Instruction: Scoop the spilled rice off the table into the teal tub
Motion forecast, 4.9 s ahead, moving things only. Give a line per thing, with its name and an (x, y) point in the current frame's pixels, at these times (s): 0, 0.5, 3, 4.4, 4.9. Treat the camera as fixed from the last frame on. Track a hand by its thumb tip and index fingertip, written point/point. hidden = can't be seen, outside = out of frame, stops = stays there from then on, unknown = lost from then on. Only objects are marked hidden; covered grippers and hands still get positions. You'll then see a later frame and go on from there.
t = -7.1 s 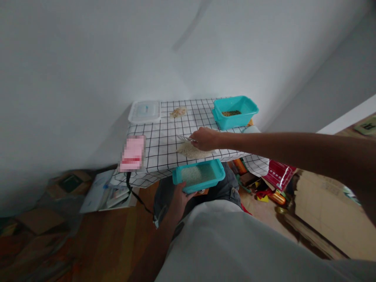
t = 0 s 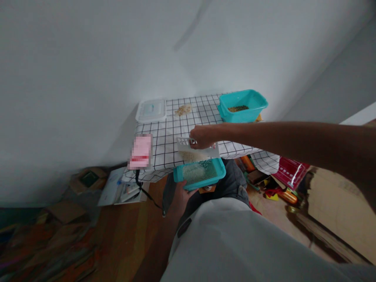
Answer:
white slotted scraper: hidden (179, 140) (195, 145) (202, 143) (201, 149)
pile of white rice: hidden (190, 155) (197, 156) (199, 175) (199, 175)

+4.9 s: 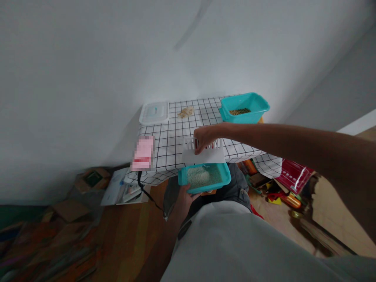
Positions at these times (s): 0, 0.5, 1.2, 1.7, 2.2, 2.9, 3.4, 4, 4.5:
teal tub of rice: (204, 177) (205, 178) (188, 170) (193, 98) (226, 65) (227, 85) stops
teal tub of beans: (244, 109) (244, 109) (244, 109) (244, 109) (244, 109) (244, 109) (244, 109) (236, 110) (197, 134)
white slotted scraper: (203, 152) (201, 147) (254, 67) (274, 59) (255, 63) (249, 81) (277, 98) (261, 105) (224, 138)
pile of white rice: (200, 177) (201, 179) (192, 176) (192, 101) (227, 69) (226, 91) stops
left hand: (191, 183)/(188, 176) (190, 186)/(189, 181) (155, 175)/(166, 165) (174, 99)/(181, 101) (216, 63)/(218, 69) (220, 88)/(220, 96) (223, 110)/(214, 96) (229, 124)/(208, 102) (190, 149)/(163, 127)
right hand: (196, 155)/(198, 150) (196, 150)/(199, 142) (257, 66)/(250, 62) (280, 45)/(277, 51) (261, 54)/(254, 60) (250, 79)/(247, 83) (275, 94)/(272, 97) (264, 100)/(260, 105) (227, 125)/(223, 133)

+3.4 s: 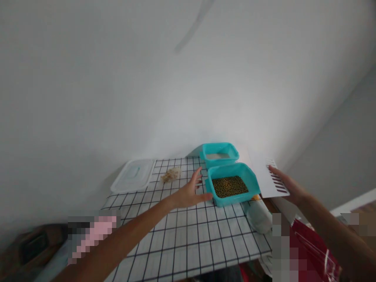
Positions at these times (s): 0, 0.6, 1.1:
teal tub of beans: (232, 184) (225, 191) (169, 236)
white slotted scraper: (271, 179) (255, 192) (205, 254)
left hand: (209, 195)/(202, 169) (216, 216)/(193, 178) (148, 281)/(126, 222)
right hand: (269, 173)/(266, 176) (257, 186)/(253, 189) (210, 234)/(206, 236)

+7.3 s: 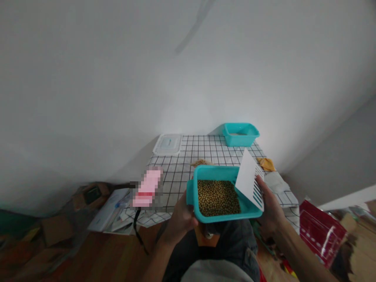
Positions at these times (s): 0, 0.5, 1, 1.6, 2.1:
white slotted scraper: (250, 180) (249, 179) (240, 178) stops
left hand: (194, 220)/(198, 185) (185, 195)/(196, 181) (195, 185)/(201, 186) (198, 177)/(197, 185) (200, 177)/(197, 182)

